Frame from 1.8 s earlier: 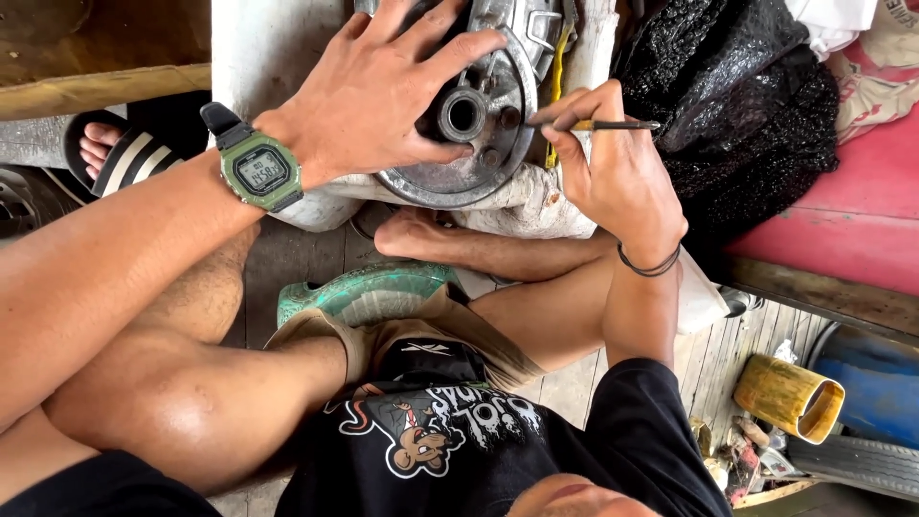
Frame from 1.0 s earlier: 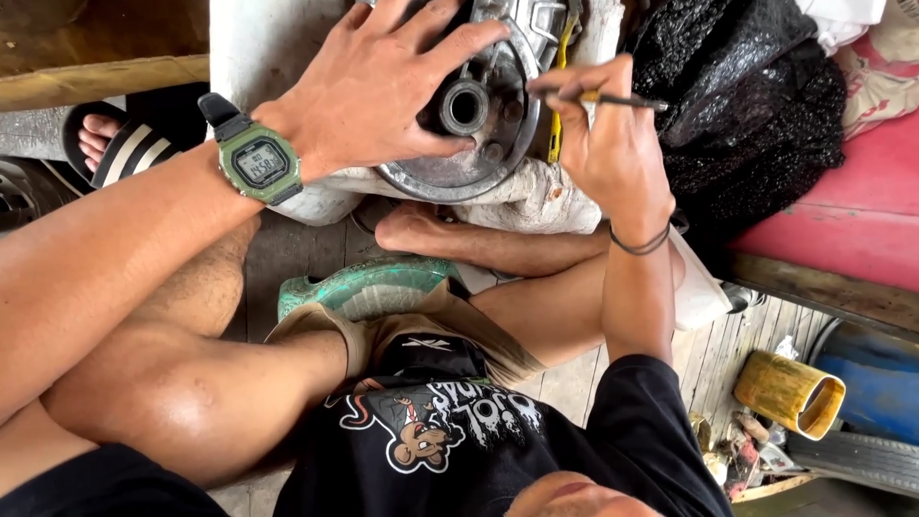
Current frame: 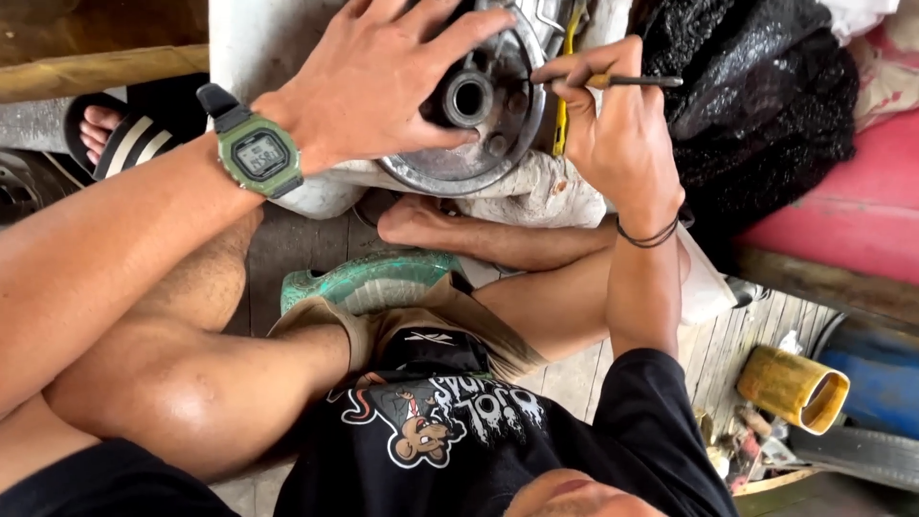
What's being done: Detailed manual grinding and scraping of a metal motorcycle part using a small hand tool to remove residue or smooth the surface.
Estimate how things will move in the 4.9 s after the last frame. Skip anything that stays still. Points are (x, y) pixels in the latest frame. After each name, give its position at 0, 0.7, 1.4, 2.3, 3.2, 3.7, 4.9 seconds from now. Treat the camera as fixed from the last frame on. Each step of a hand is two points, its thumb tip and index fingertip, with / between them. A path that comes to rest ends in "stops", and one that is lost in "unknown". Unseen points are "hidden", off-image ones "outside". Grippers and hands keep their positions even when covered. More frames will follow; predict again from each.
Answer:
thin metal file with yellow band: (605, 80) (593, 93) (599, 77) (598, 95) (589, 98) (585, 91) (589, 110)
right hand: (560, 85)/(584, 75) (561, 94)/(578, 87) (558, 75)/(581, 66) (560, 87)/(585, 80) (560, 97)/(576, 88) (557, 94)/(568, 81) (559, 104)/(574, 86)

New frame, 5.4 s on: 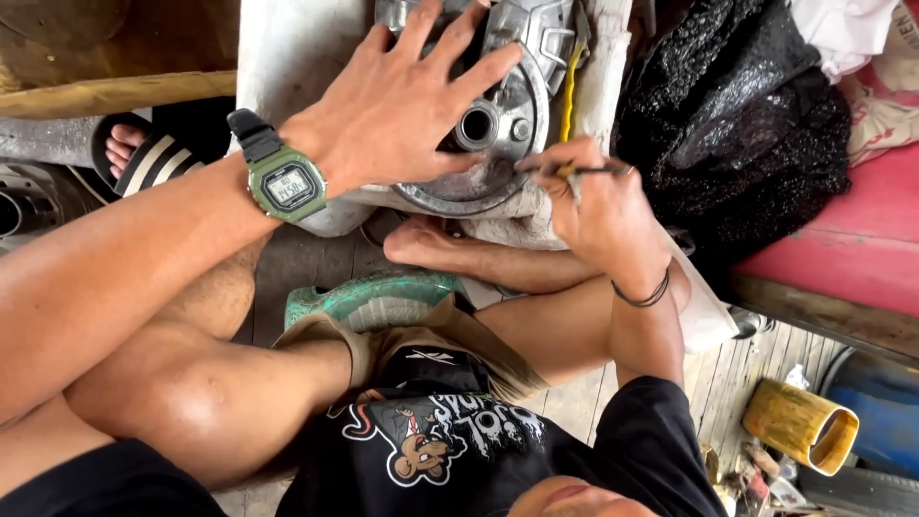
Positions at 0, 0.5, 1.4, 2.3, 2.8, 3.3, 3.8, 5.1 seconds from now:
thin metal file with yellow band: (573, 171) (580, 175) (549, 221) (571, 194) (589, 119) (571, 117) (566, 130) (591, 139)
right hand: (549, 164)/(556, 150) (545, 170)/(563, 169) (528, 203)/(546, 196) (536, 192)/(557, 186) (550, 136)/(573, 118) (542, 136)/(565, 103) (531, 146)/(554, 116) (531, 155)/(567, 142)

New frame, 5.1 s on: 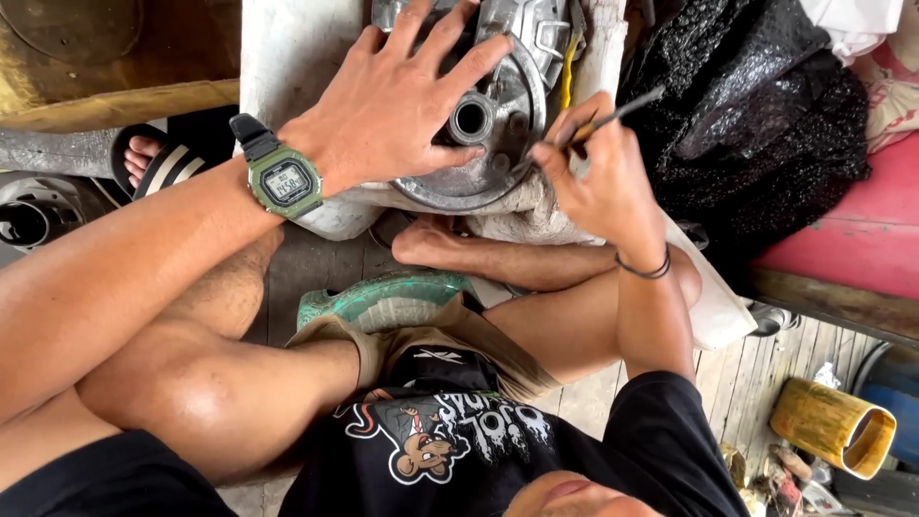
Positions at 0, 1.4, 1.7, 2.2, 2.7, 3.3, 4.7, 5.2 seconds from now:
thin metal file with yellow band: (587, 131) (577, 146) (572, 145) (577, 152) (580, 146) (555, 173) (590, 147) (597, 139)
left hand: (474, 146)/(505, 36) (484, 139)/(491, 18) (485, 140)/(489, 22) stops
right hand: (529, 149)/(564, 135) (527, 157)/(548, 149) (522, 159)/(542, 151) (524, 164)/(542, 155) (529, 164)/(545, 155) (504, 179)/(529, 173) (589, 138)/(598, 109) (584, 124)/(590, 127)

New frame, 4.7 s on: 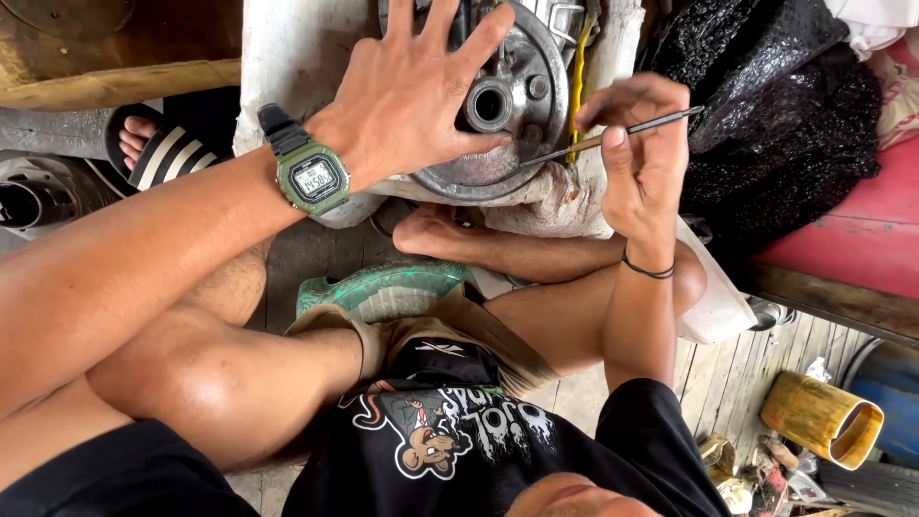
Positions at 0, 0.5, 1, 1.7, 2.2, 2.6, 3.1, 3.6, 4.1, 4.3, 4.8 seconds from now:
thin metal file with yellow band: (609, 138) (614, 129) (603, 146) (604, 141) (595, 154) (619, 140) (593, 149) (600, 150) (606, 142) (583, 150) (610, 141)
left hand: (498, 133)/(507, 6) (498, 131)/(510, 6) (502, 131)/(509, 1) (502, 129)/outside (497, 130)/(508, 2) (499, 131)/(505, 5) (495, 132)/(526, 30) (487, 131)/(509, 35) stops
right hand: (609, 128)/(619, 98) (602, 113)/(608, 116) (590, 128)/(607, 134) (585, 135)/(587, 144) (595, 138)/(616, 143) (612, 128)/(640, 129) (595, 136)/(617, 140) (595, 136)/(619, 139) (603, 129)/(630, 133) (587, 136)/(612, 137) (608, 130)/(632, 130)

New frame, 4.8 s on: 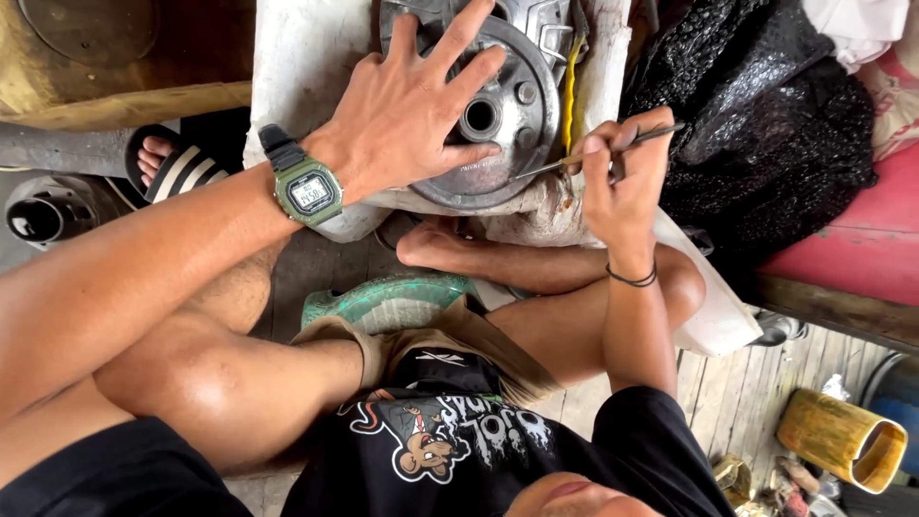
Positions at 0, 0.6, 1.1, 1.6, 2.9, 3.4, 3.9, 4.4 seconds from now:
thin metal file with yellow band: (596, 152) (598, 154) (577, 164) (602, 157) (609, 153) (572, 162) (607, 153) (592, 153)
left hand: (483, 144)/(493, 52) (481, 146)/(482, 56) (492, 141)/(473, 48) (488, 144)/(473, 51) (485, 146)/(473, 55) (484, 143)/(473, 51) stops
right hand: (594, 142)/(616, 141) (597, 146)/(616, 145) (583, 148)/(601, 152) (597, 143)/(617, 144) (603, 139)/(624, 140) (572, 144)/(592, 149) (604, 139)/(628, 141) (595, 138)/(612, 141)

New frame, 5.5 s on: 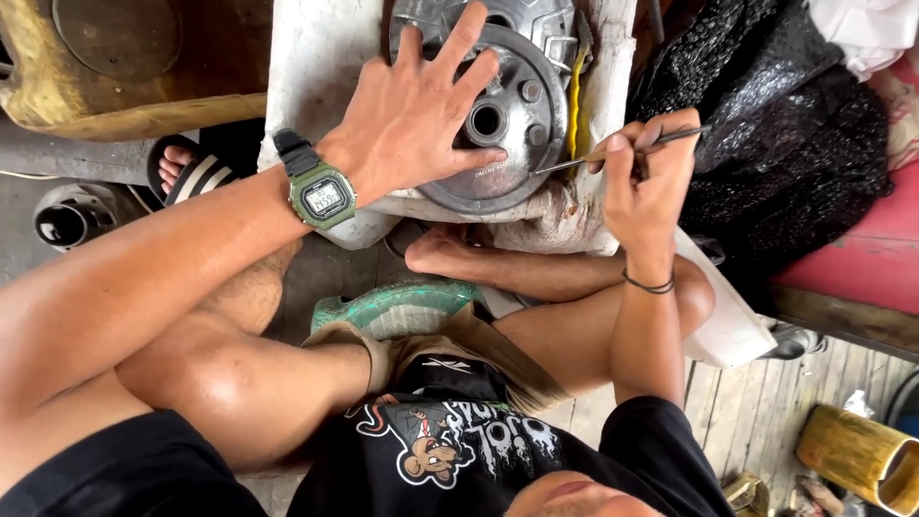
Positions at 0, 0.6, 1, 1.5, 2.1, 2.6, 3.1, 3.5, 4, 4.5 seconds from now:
thin metal file with yellow band: (617, 151) (602, 158) (617, 150) (619, 155) (588, 165) (622, 152) (613, 153) (612, 155) (591, 165) (575, 170)
right hand: (618, 141)/(638, 139) (598, 141)/(618, 144) (613, 137)/(636, 140) (613, 143)/(634, 146) (588, 148)/(605, 158) (617, 139)/(631, 150) (613, 144)/(634, 143) (613, 145)/(632, 145) (590, 151)/(609, 153) (578, 152)/(596, 158)

